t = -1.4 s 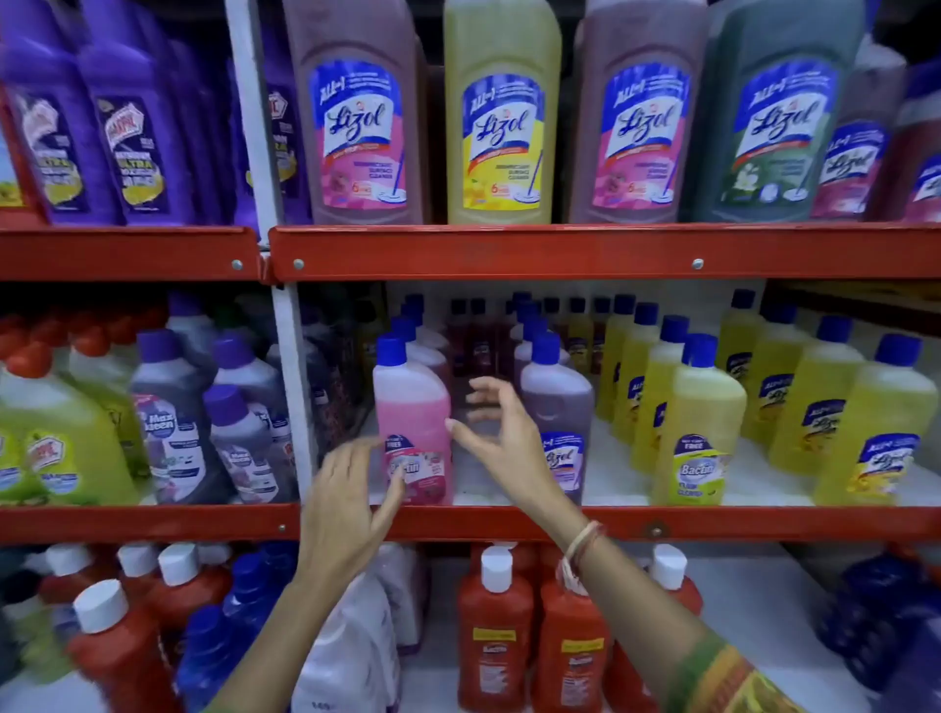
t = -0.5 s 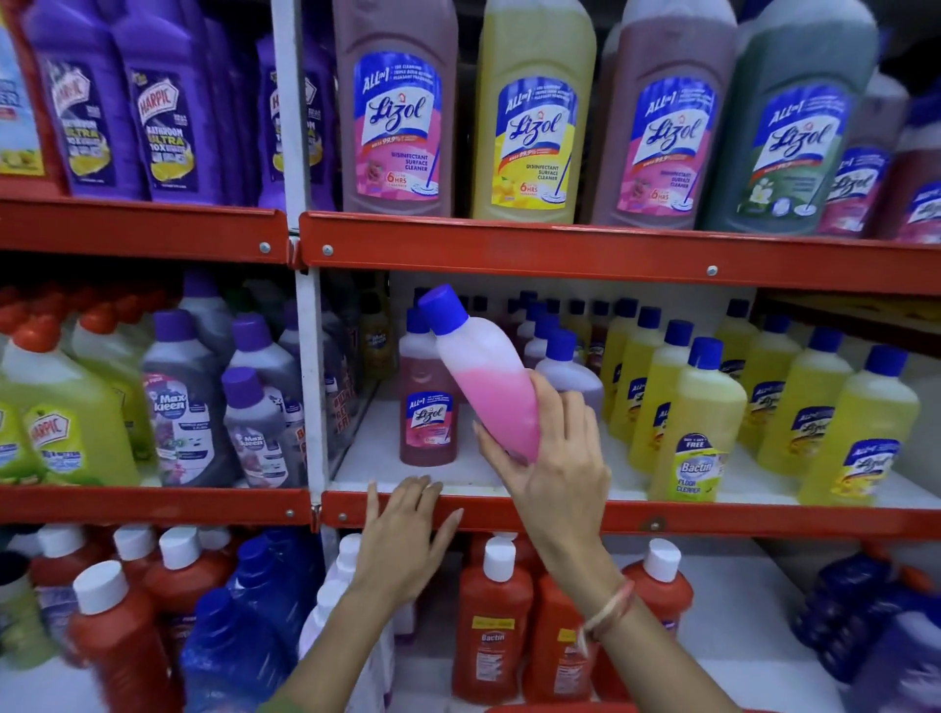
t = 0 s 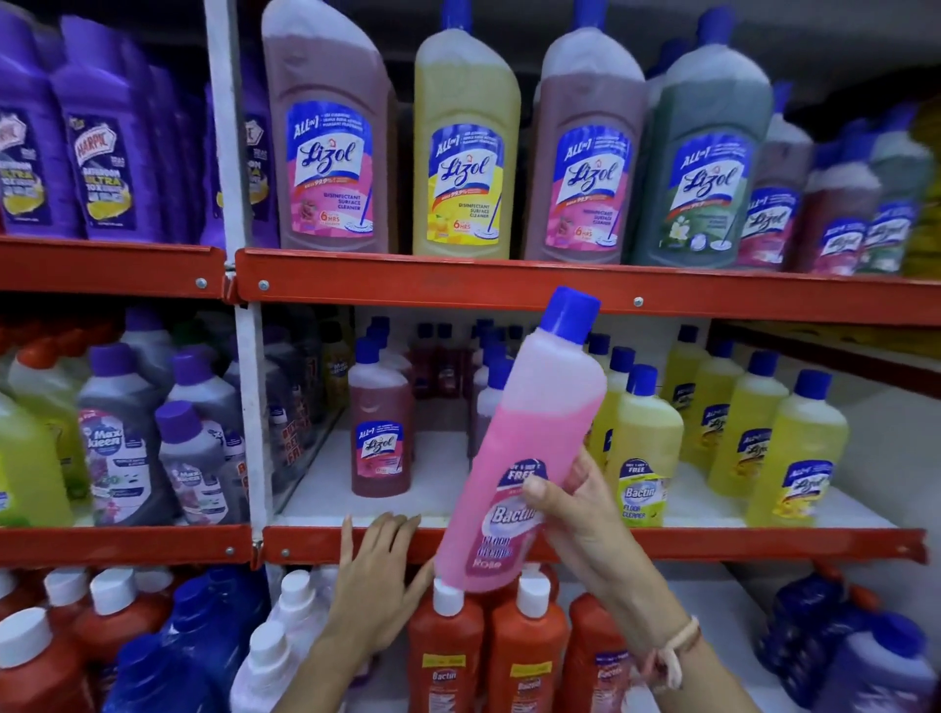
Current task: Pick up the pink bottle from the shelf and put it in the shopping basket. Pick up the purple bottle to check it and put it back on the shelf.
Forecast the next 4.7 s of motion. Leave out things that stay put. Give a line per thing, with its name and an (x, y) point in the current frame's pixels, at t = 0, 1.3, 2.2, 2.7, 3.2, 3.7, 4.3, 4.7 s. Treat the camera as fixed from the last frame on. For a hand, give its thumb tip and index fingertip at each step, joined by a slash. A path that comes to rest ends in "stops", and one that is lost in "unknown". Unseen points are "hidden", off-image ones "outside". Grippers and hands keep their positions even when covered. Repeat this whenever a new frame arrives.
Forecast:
pink Bactin floor cleaner bottle: (522, 448) (671, 537) outside outside outside hidden hidden hidden
purple Lizol bottle: (491, 407) (491, 407) (491, 407) (491, 407) (491, 407) (491, 407) (508, 426) (514, 415)
left hand: (435, 554)/(416, 534) (715, 523)/(677, 449) outside outside outside (460, 565)/(448, 523) (460, 544)/(440, 514) (461, 548)/(437, 525)
right hand: (522, 500)/(509, 433) (632, 602)/(629, 507) outside outside outside (538, 517)/(547, 489) (486, 470)/(518, 434) (516, 461)/(558, 415)

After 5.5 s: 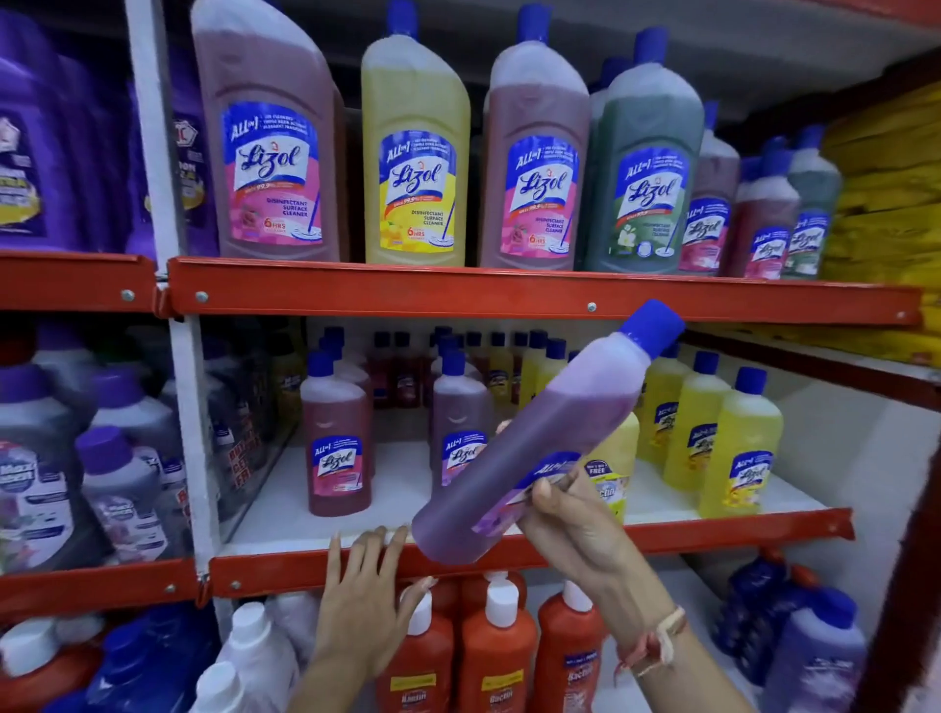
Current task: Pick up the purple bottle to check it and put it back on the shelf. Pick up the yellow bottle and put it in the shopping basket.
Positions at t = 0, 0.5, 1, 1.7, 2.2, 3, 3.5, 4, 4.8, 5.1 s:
purple Lizol bottle: (544, 438) (488, 436) (471, 455) stops
yellow Bactin floor cleaner bottle: (612, 459) (612, 459) (612, 459) (612, 459) (597, 450) (715, 413) (737, 470) (720, 453) (670, 542) (661, 677)
left hand: (424, 568)/(392, 547) (421, 576)/(402, 530) (423, 571)/(404, 533) (500, 564)/(492, 518) (577, 554)/(555, 512) (581, 548)/(561, 519) (580, 549)/(559, 525) (584, 550)/(561, 525) (658, 516)/(623, 473) (653, 658)/(621, 600)
right hand: (520, 485)/(496, 440) (471, 473)/(482, 428) (456, 493)/(466, 453) (572, 467)/(581, 431) (587, 485)/(588, 458) (680, 451)/(743, 417) (741, 487)/(680, 443) (726, 476)/(658, 437) (641, 569)/(625, 511) (649, 699)/(627, 641)

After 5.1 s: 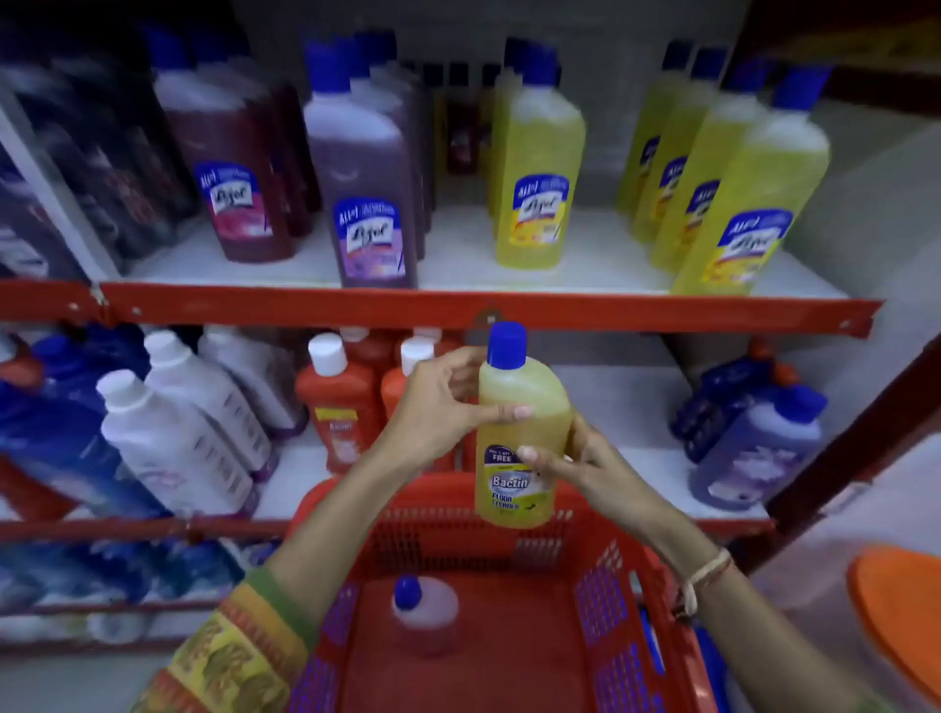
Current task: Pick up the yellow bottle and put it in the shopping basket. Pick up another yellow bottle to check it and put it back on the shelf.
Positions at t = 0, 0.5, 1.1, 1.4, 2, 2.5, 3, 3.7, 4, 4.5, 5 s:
yellow Bactin floor cleaner bottle: (520, 434) (523, 595) (518, 643) (516, 642) (523, 651) hidden hidden hidden hidden hidden hidden
yellow Lizol bottle: (754, 194) (754, 194) (754, 194) (754, 194) (754, 194) (754, 194) (731, 209) (712, 145) (726, 173) (750, 181) (748, 216)
left hand: (524, 418)/(512, 364) (533, 626)/(514, 562) (524, 687)/(512, 619) (499, 675)/(506, 619) (518, 466)/(521, 425) (537, 277)/(524, 254) (542, 294)/(516, 279) (536, 304)/(520, 254) (533, 304)/(511, 311) (531, 302)/(510, 301) (530, 310)/(509, 298)
right hand: (525, 455)/(526, 407) (523, 628)/(534, 584) (530, 675)/(536, 623) (531, 674)/(529, 622) (565, 479)/(564, 446) (740, 211)/(821, 185) (695, 210)/(740, 193) (663, 169)/(748, 126) (737, 161)/(684, 161) (749, 185)/(736, 166) (738, 217)/(736, 206)

